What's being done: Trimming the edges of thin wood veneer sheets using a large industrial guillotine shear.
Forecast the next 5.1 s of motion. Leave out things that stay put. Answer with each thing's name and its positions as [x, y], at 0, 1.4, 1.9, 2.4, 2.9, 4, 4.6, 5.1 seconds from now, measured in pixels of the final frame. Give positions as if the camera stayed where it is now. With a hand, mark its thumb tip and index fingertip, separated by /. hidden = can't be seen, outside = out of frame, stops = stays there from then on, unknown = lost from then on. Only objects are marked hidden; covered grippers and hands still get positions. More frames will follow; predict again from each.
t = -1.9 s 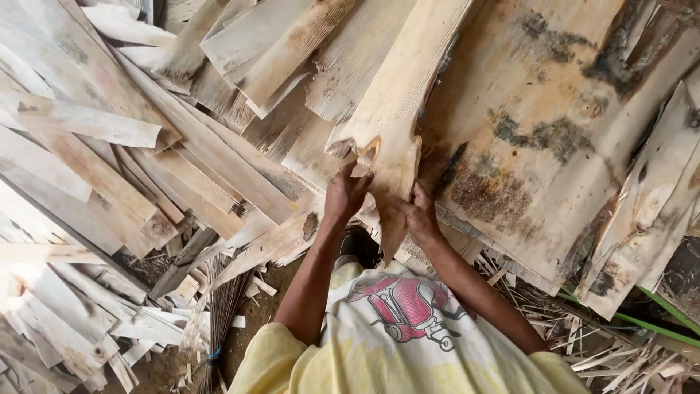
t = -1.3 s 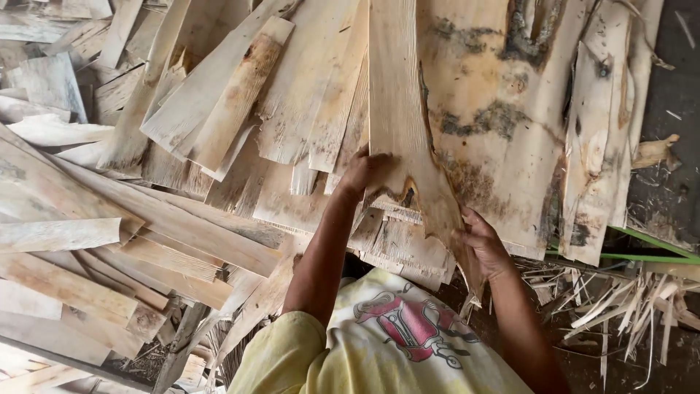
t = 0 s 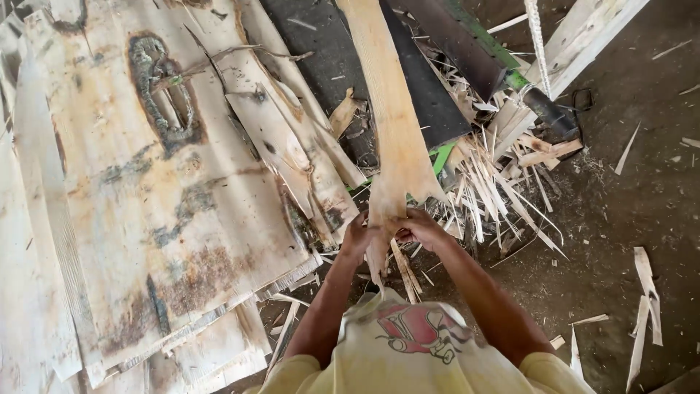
wide pale veneer strip: [392, 104] [494, 10] [494, 25] [500, 9] outside [480, 16] [490, 17] [493, 7]
green shear blade lever with black handle: [481, 53] outside [571, 0] [560, 10] outside outside outside outside
left hand: [382, 230]/[369, 209] [480, 122]/[459, 112] [479, 122]/[460, 111] [480, 121]/[468, 106] [519, 64]/[486, 56] [477, 90]/[462, 78] [497, 112]/[474, 90] [497, 85]/[475, 70]
right hand: [395, 219]/[394, 218] [620, 70]/[615, 48] [600, 83]/[605, 61] [592, 101]/[592, 85] [597, 85]/[596, 68] [604, 71]/[602, 61] [614, 70]/[606, 55] [613, 64]/[609, 54]

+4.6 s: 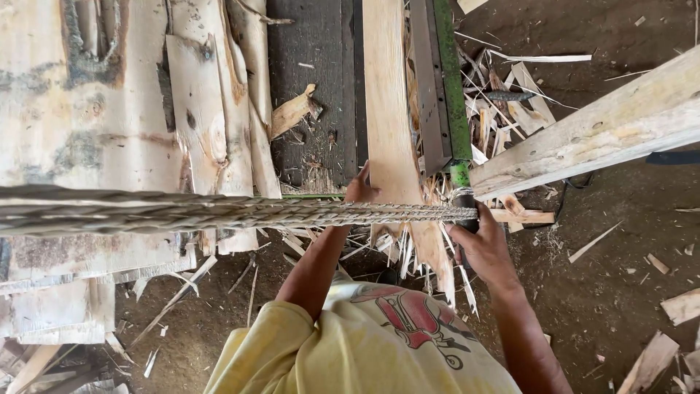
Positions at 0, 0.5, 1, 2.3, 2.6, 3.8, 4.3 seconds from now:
wide pale veneer strip: [387, 93] [393, 84] [399, 86] [398, 98] [401, 97] [405, 117] [404, 114]
green shear blade lever with black handle: [456, 109] [445, 112] [451, 114] [446, 122] [450, 125] [454, 128] [445, 134]
left hand: [378, 191]/[364, 158] [384, 164]/[371, 136] [390, 157]/[378, 129] [394, 157]/[380, 130] [395, 156]/[381, 129] [396, 154]/[385, 125] [400, 153]/[390, 125]
right hand: [450, 229]/[449, 209] [443, 229]/[455, 209] [446, 230]/[461, 207] [444, 231]/[462, 207] [443, 231]/[460, 205] [454, 231]/[469, 201] [444, 231]/[460, 205]

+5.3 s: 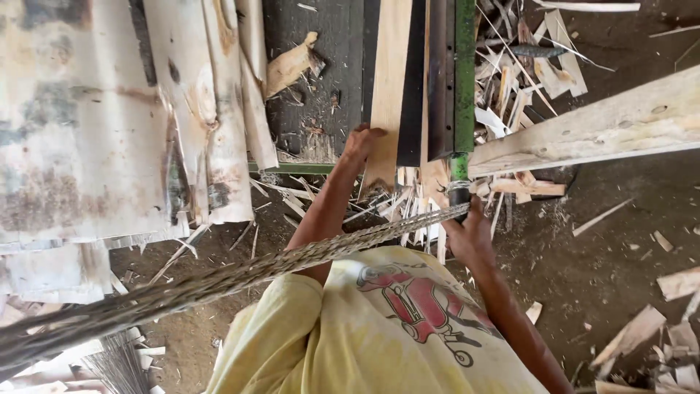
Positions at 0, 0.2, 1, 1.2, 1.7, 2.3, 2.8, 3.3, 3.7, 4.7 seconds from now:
wide pale veneer strip: [390, 66] [384, 62] [228, 87] [230, 88] [232, 90] [304, 69] [285, 114] [228, 130] [222, 71] [294, 62]
green shear blade lever with black handle: [464, 98] [462, 100] [461, 91] [474, 79] [454, 98] [452, 92] [455, 97] [456, 93] [464, 90] [462, 98]
left hand: [382, 133]/[381, 126] [380, 124]/[370, 114] [346, 87]/[340, 84] [345, 87]/[337, 86] [323, 82]/[324, 82] [269, 144]/[267, 145] [283, 150]/[295, 153] [248, 125]/[250, 122] [243, 78]/[240, 73] [250, 51]/[240, 48]
right hand: [444, 216]/[460, 200] [446, 221]/[461, 205] [454, 207]/[460, 201] [465, 211]/[474, 192] [439, 218]/[455, 197] [443, 216]/[450, 200] [442, 215]/[458, 200] [445, 219]/[462, 197] [451, 214]/[469, 196] [448, 212]/[460, 202]

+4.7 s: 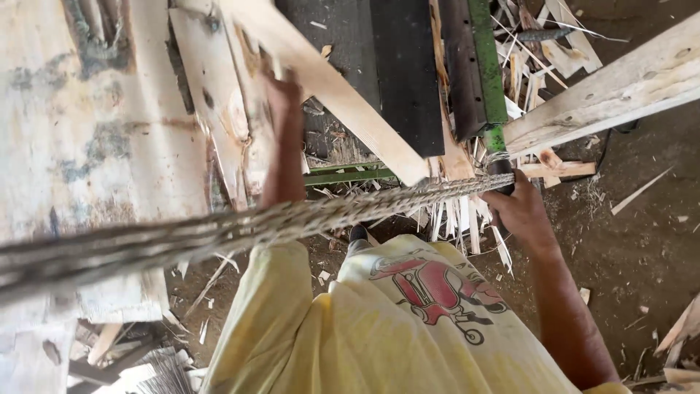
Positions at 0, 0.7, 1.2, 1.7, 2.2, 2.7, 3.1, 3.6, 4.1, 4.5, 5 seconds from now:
wide pale veneer strip: [312, 71] [322, 70] [168, 97] [71, 93] stops
narrow veneer offcut strip: [453, 153] [453, 153] [453, 153] [453, 153] [449, 86] [470, 147] [527, 113] outside outside [344, 2] [403, 43]
green shear blade lever with black handle: [488, 77] [484, 78] [491, 80] [483, 41] [483, 41] [483, 41] [483, 41] [483, 41] [483, 41] [484, 17] [491, 19]
left hand: [275, 62]/[265, 61] [398, 189]/[391, 190] [278, 184]/[259, 176] [362, 201]/[357, 202] [308, 282]/[305, 281] [336, 250]/[333, 245] [356, 183]/[356, 179] [392, 105]/[389, 90] [373, 12]/outside [354, 78]/[350, 56] [411, 160]/[408, 149]
right hand: [483, 194]/[494, 183] [476, 192]/[486, 178] [478, 188]/[487, 173] [440, 206]/[447, 195] [447, 196]/[473, 181] [453, 186]/[458, 187] [511, 169]/[513, 154] [564, 117]/[570, 97] [473, 103]/[484, 68] [519, 145]/[510, 134] [480, 172]/[489, 147]

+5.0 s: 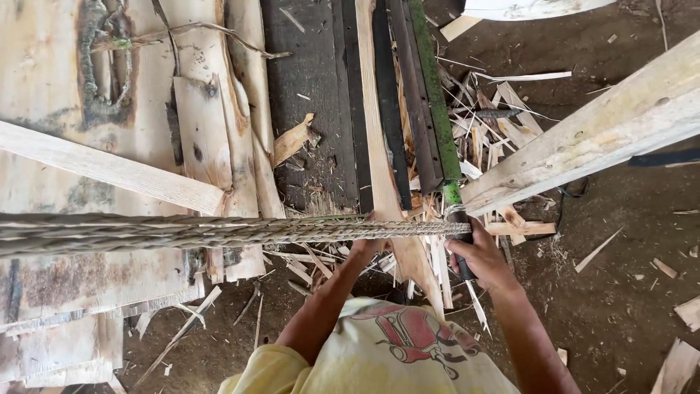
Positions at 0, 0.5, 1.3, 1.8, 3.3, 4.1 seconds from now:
narrow veneer offcut strip: [375, 137] [387, 144] [387, 150] [389, 152] [386, 141] [364, 155]
green shear blade lever with black handle: [442, 126] [431, 132] [429, 140] [425, 141] [417, 159] [444, 135]
left hand: [386, 229]/[383, 219] [396, 224]/[400, 228] [396, 218]/[392, 207] [395, 209]/[380, 186] [385, 173]/[383, 151] [362, 182]/[362, 182]
right hand: [445, 243]/[451, 221] [439, 243]/[446, 222] [443, 250]/[447, 230] [432, 247]/[444, 226] [423, 249]/[439, 230] [404, 252]/[400, 252]

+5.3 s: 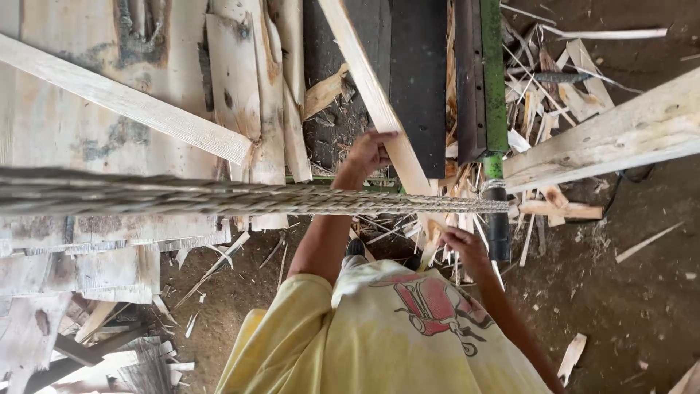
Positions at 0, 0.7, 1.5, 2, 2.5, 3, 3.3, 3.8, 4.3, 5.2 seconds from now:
narrow veneer offcut strip: [374, 98] [268, 116] [302, 72] [337, 116] [334, 121] [252, 122] [226, 76] [244, 67] [244, 112] [267, 200]
green shear blade lever with black handle: [493, 98] [495, 98] [476, 114] [483, 108] [480, 107] [477, 102] [474, 105] [467, 126] [482, 105] [482, 72]
left hand: [395, 132]/[396, 133] [362, 111]/[356, 111] [353, 110]/[347, 104] [284, 155]/[284, 160] [305, 165]/[316, 164] [222, 137]/[209, 138] [200, 78]/[196, 80] [221, 66]/[218, 68] [214, 113]/[215, 112] [239, 205]/[241, 203]
right hand: [446, 234]/[441, 231] [473, 211]/[484, 198] [461, 220]/[472, 207] [465, 213]/[478, 199] [470, 223]/[479, 201] [468, 214]/[478, 193] [455, 207]/[468, 198] [452, 219]/[463, 212] [484, 207]/[482, 193] [448, 221]/[463, 210]

